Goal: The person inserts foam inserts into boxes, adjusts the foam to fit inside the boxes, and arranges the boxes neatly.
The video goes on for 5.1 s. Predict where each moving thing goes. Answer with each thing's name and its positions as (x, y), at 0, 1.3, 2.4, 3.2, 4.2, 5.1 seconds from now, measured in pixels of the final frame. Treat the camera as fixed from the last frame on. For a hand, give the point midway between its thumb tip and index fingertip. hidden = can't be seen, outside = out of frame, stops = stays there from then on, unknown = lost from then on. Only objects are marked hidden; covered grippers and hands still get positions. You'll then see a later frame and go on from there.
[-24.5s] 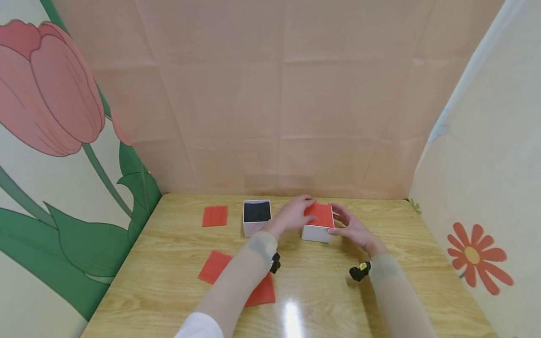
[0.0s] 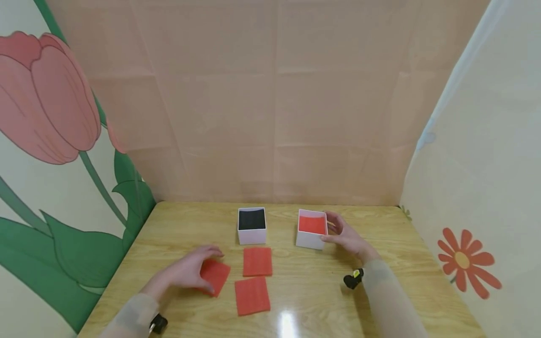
red foam square: (213, 277) (214, 275) (214, 264) (228, 245) (277, 232) (300, 227)
left hand: (230, 273) (227, 276) (226, 264) (240, 246) (288, 232) (312, 228)

